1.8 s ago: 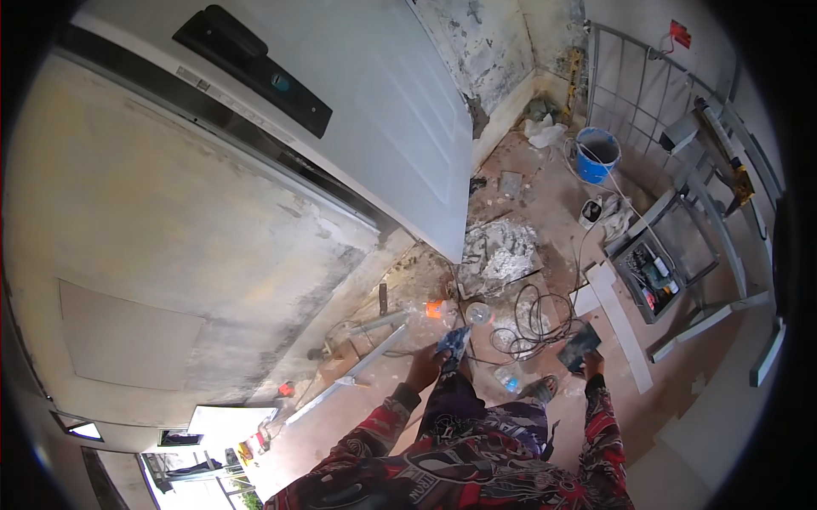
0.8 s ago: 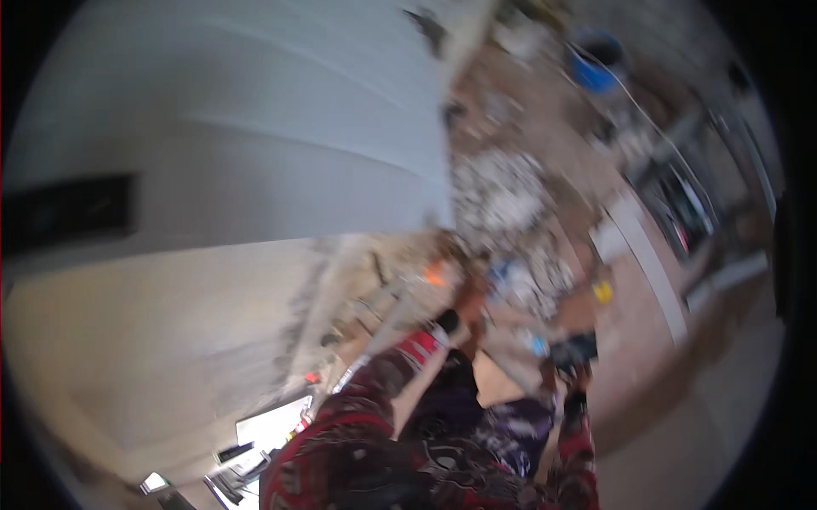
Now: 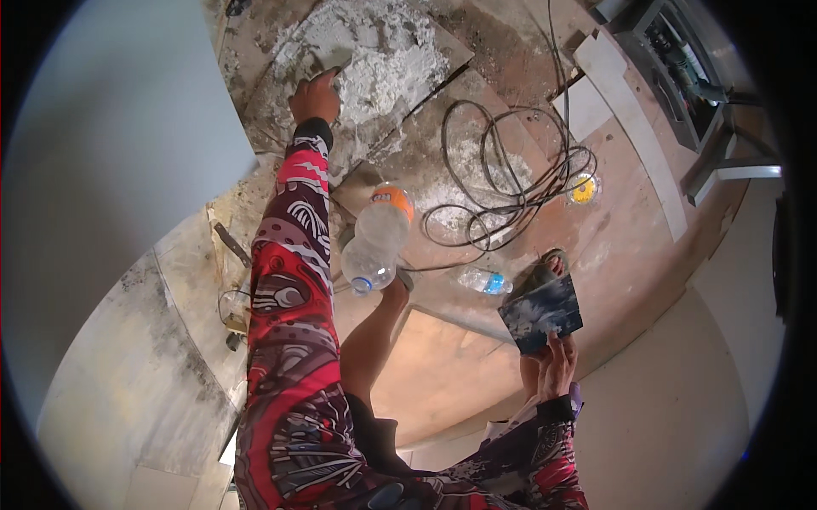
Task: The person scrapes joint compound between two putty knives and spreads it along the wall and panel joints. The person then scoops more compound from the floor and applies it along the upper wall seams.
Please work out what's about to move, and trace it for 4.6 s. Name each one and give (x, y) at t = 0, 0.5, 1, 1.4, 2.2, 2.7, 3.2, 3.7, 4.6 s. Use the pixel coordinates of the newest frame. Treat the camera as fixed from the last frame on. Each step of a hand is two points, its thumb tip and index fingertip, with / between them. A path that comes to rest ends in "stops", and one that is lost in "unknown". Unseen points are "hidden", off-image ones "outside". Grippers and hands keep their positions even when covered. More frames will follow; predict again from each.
steel putty knife blade: (329, 75) (317, 83) (342, 94) (358, 104) hidden hidden outside outside outside
dark blue putty knife blade: (541, 314) (532, 310) (528, 307) (537, 305) hidden hidden outside outside (191, 509)
left hand: (328, 85)/(330, 69) (317, 94)/(311, 85) (342, 93)/(337, 86) (350, 105)/(350, 96) unknown

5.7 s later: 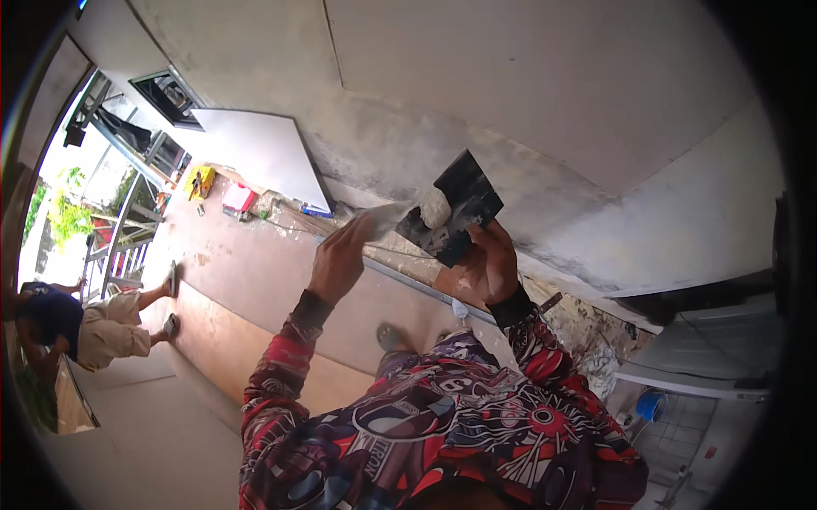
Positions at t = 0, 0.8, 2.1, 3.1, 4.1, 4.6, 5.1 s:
steel putty knife blade: (387, 219) (499, 197) hidden hidden hidden hidden hidden
dark blue putty knife blade: (449, 208) (542, 185) (583, 206) (594, 208) stops
left hand: (356, 241)/(367, 219) (482, 208)/(508, 193) unknown
right hand: (474, 226)/(464, 211) (551, 201)/(541, 188) (589, 225)/(591, 216) (601, 228)/(603, 219) stops

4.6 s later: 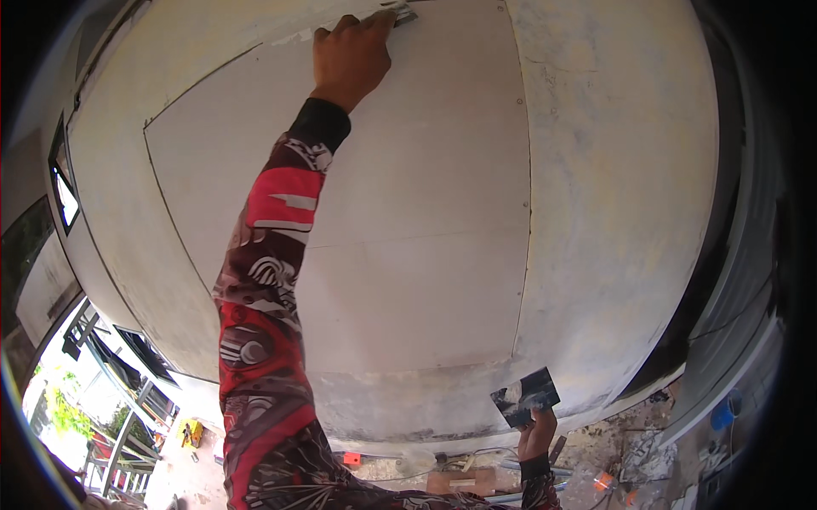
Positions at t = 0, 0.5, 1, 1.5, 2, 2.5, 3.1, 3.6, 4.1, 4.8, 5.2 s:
steel putty knife blade: (397, 14) (380, 26) (498, 355) (498, 404) (436, 251) (379, 16) (382, 9) (384, 2) (370, 46) (401, 11) (512, 148)
dark blue putty knife blade: (525, 397) (524, 396) (527, 392) (536, 397) (550, 390) (547, 394) (547, 394) (546, 394) (544, 394) (549, 392) (542, 399)
left hand: (372, 33)/(389, 16) (374, 41)/(399, 19) (466, 365)/(494, 353) (474, 412)/(503, 404) (408, 265)/(419, 247) (382, 34)/(408, 12) (380, 1)/outside (360, 15)/outside (360, 55)/(384, 33) (376, 30)/(387, 15) (478, 163)/(507, 152)
right hand: (536, 408)/(536, 398) (536, 408)/(537, 399) (533, 412)/(535, 403) (534, 412)/(533, 403) (556, 405)/(560, 395) (555, 408)/(558, 399) (554, 407)/(558, 397) (555, 406)/(558, 396) (553, 407)/(558, 396) (556, 406)/(561, 393) (549, 412)/(554, 400)

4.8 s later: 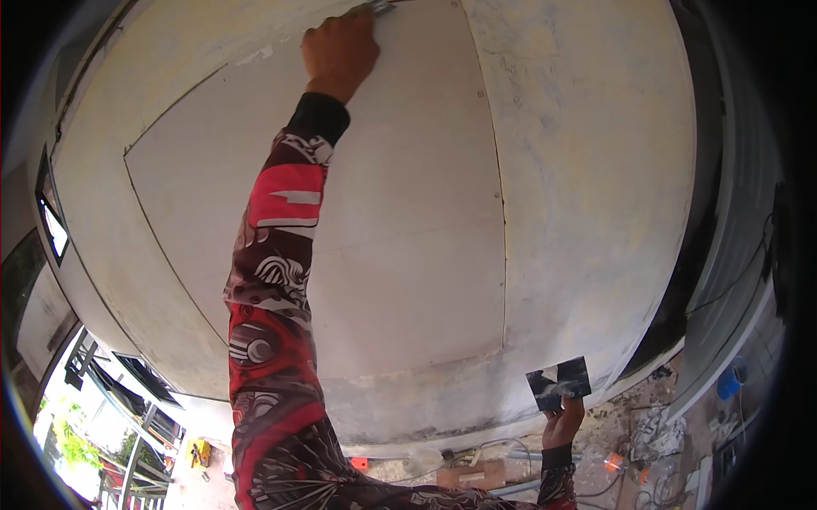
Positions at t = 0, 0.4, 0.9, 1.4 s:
steel putty knife blade: (377, 9) (503, 139) (532, 391) (533, 388)
left hand: (352, 30)/(363, 14) (468, 157)/(497, 143) (508, 393)/(541, 387) (509, 395)/(542, 385)

